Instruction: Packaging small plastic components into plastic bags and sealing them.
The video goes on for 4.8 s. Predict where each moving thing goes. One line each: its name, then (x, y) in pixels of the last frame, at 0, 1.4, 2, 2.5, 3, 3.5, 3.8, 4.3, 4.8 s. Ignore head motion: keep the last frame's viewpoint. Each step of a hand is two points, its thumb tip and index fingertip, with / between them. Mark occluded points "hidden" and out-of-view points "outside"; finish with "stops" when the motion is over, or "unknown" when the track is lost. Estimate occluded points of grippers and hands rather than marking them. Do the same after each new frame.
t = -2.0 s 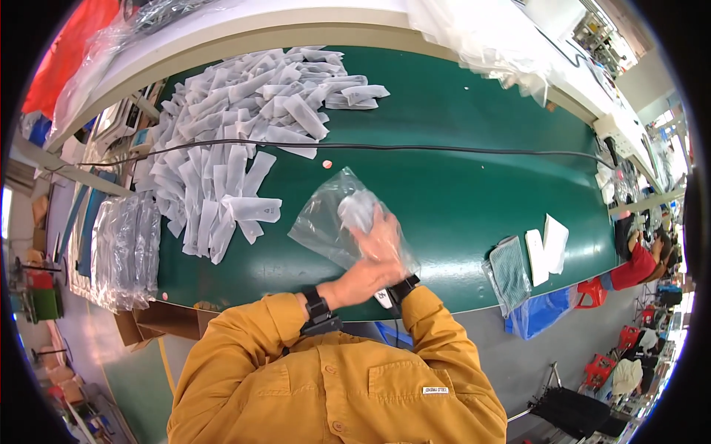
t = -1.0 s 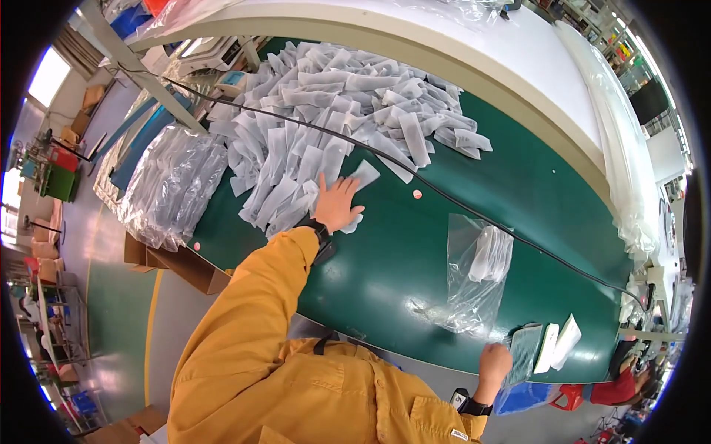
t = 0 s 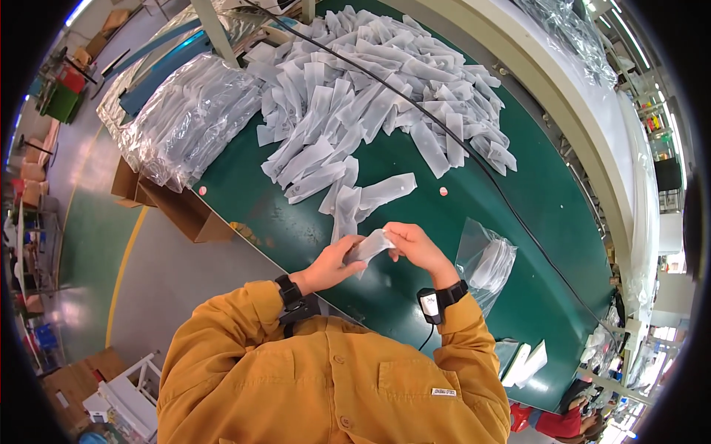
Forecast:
bundle of frosted sleeves: (369, 246) (372, 287) (368, 290) (368, 287) (371, 284) (370, 281) (371, 283) (370, 285) (371, 276)
frosted plastic sleeve: (345, 213) (345, 213) (343, 225) (365, 265) hidden hidden hidden hidden hidden
frosted plastic sleeve: (388, 189) (388, 189) (388, 189) (388, 189) (368, 211) (387, 236) (393, 238) (367, 260) hidden
left hand: (363, 268)/(366, 242) (355, 292)/(359, 284) (351, 300)/(360, 283) (350, 291)/(357, 276) (350, 294)/(364, 270) (351, 293)/(363, 265) (349, 292)/(363, 269) (351, 286)/(368, 265) (353, 287)/(366, 267)
right hand: (386, 237)/(385, 246) (388, 286)/(382, 279) (363, 211)/(360, 207) (381, 267)/(383, 266) (390, 196)/(396, 195) (418, 232)/(422, 234) (414, 240)/(421, 233) (389, 263)/(386, 259) (405, 277)/(400, 271)

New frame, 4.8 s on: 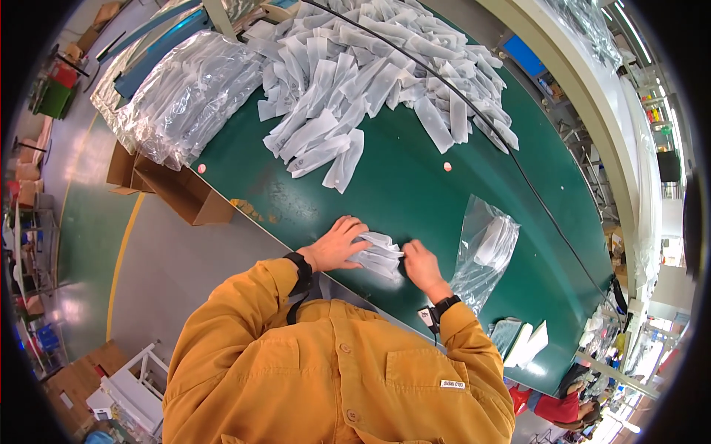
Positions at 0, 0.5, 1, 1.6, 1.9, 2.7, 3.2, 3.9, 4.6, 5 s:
clear plastic bag: (485, 251) (485, 251) (485, 251) (485, 251) (485, 251) (498, 268) (486, 255) (472, 250) (472, 230) (472, 230)
bundle of frosted sleeves: (375, 254) (368, 253) (364, 231) (349, 232) (364, 235) (460, 280) (453, 245) (451, 220) hidden hidden
frosted plastic sleeve: (344, 161) (342, 171) (364, 209) hidden hidden hidden hidden hidden hidden hidden
left hand: (357, 265)/(370, 244) (349, 269)/(361, 238) (348, 251)/(359, 218) (343, 243)/(351, 219) (363, 219)/(370, 213) (446, 274)/(446, 267) (444, 271)/(445, 268) (424, 275)/(422, 272) (325, 172)/(323, 144) (327, 214)/(339, 193)
right hand: (408, 255)/(403, 249) (364, 161)/(352, 149) (385, 220)/(384, 214) (347, 250)/(355, 212) (360, 260)/(379, 225) (443, 297)/(464, 289) (443, 257)/(455, 247) (430, 239)/(449, 240) (453, 281)/(459, 280) (355, 187)/(353, 173)

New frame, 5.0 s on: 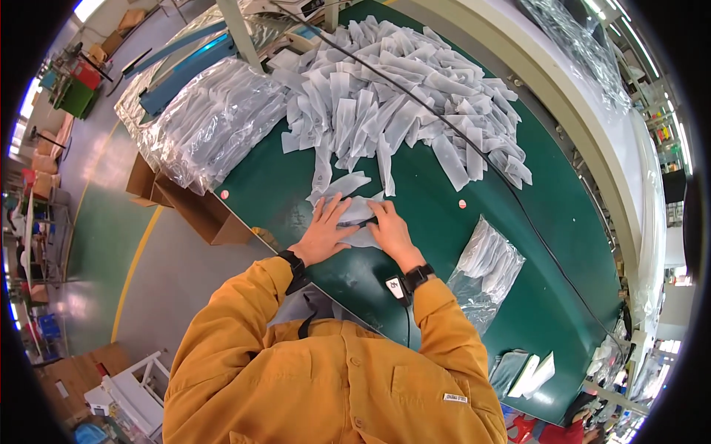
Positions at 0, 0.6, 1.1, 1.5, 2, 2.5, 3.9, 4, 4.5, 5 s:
bundle of frosted sleeves: (360, 236) (374, 248) (365, 280) (364, 281) (369, 270) (370, 266) (373, 273) (372, 273) (371, 265) (364, 258)
frosted plastic sleeve: hidden (347, 234) (349, 252) (356, 265) hidden hidden hidden hidden hidden hidden
frosted plastic sleeve: (360, 208) (361, 215) (361, 215) (361, 215) (355, 231) hidden hidden hidden hidden hidden
frosted plastic sleeve: (386, 169) (386, 169) (386, 169) (386, 169) (386, 169) (386, 169) (374, 211) (367, 201) (374, 244) hidden
left hand: (346, 246)/(358, 227) (353, 266)/(359, 240) (345, 282)/(352, 272) (343, 275)/(352, 266) (344, 275)/(358, 259) (345, 279)/(360, 259) (348, 286)/(365, 248) (348, 287)/(363, 249) (350, 280)/(367, 249) (363, 271)/(367, 241)
right hand: (374, 222)/(373, 208) (391, 241)/(385, 236) (376, 256)/(377, 251) (381, 267)/(378, 262) (385, 232)/(381, 225) (362, 189)/(358, 183) (387, 204)/(386, 195) (387, 213)/(388, 204) (386, 257)/(386, 244) (361, 280)/(367, 239)

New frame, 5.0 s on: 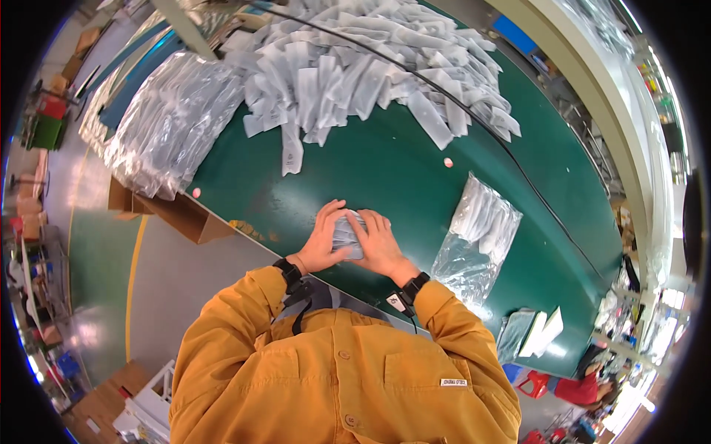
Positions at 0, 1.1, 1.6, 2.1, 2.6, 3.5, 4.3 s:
clear plastic bag: (475, 244) (492, 259) (479, 236) (481, 244) (488, 245) stops
bundle of frosted sleeves: (348, 234) (439, 293) (481, 220) hidden hidden hidden hidden
bundle of frosted sleeves: hidden hidden hidden hidden hidden (352, 236) (351, 268)
frosted plastic sleeve: hidden hidden hidden hidden hidden (347, 207) (341, 246)
left hand: (350, 248)/(348, 215) (448, 280)/(452, 278) (456, 287)/(464, 284) (371, 172)/(372, 152) (340, 143)/(353, 122) (339, 254)/(340, 227) (331, 272)/(335, 263)
right hand: (349, 257)/(348, 214) (424, 305)/(457, 296) (471, 219)/(502, 228) (471, 282)/(481, 277) (495, 286)/(497, 280) (365, 231)/(363, 225) (365, 255)/(364, 246)

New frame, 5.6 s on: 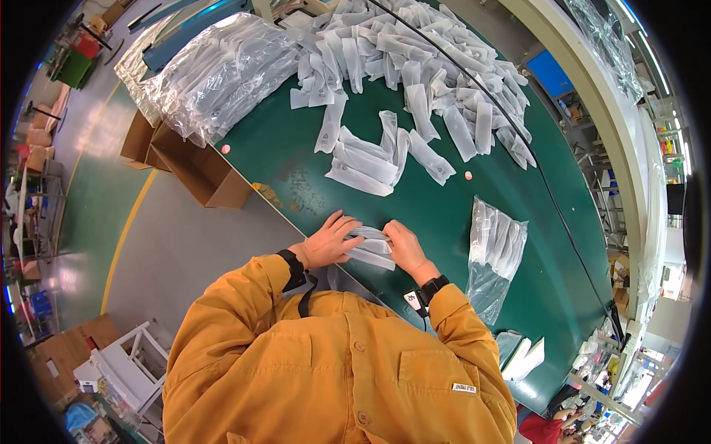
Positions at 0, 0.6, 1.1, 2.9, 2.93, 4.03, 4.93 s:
bundle of frosted sleeves: (371, 255) (367, 239) (369, 241) (362, 224) (366, 228) (475, 277) (488, 244)
frosted plastic sleeve: (359, 180) (358, 189) (368, 220) hidden hidden hidden hidden
left hand: (344, 255)/(363, 238) (339, 248)/(361, 225) (339, 253)/(357, 229) (364, 208)/(373, 202) (368, 209)/(378, 204) (472, 283)/(471, 280) (454, 300)/(453, 295)
right hand: (388, 240)/(387, 234) (383, 209)/(384, 203) (387, 229)/(387, 223) (358, 246)/(376, 210) (360, 249)/(379, 214) (474, 284)/(472, 274) (461, 232)/(488, 236)

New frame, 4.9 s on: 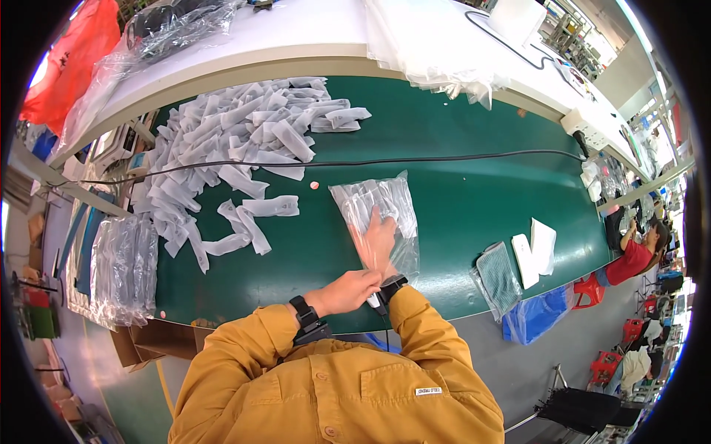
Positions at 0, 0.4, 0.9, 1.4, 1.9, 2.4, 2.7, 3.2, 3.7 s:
clear plastic bag: (380, 224) (374, 217) (373, 215) (368, 216) (372, 224) (369, 240) (370, 238) (374, 225) (370, 210)
left hand: (378, 288)/(372, 285) (374, 288)/(368, 286) (370, 273)/(366, 271) (350, 191)/(345, 181) (377, 185)/(373, 164) (364, 182)/(365, 169) (348, 184)/(343, 174) (359, 177)/(356, 170) (398, 274)/(406, 241)
right hand: (352, 228)/(378, 207) (345, 220)/(373, 200) (348, 223)/(370, 213) (379, 225)/(387, 224) (383, 212)/(388, 212) (360, 216)/(369, 218) (338, 234)/(351, 229) (367, 218)/(374, 219) (389, 217)/(394, 216)

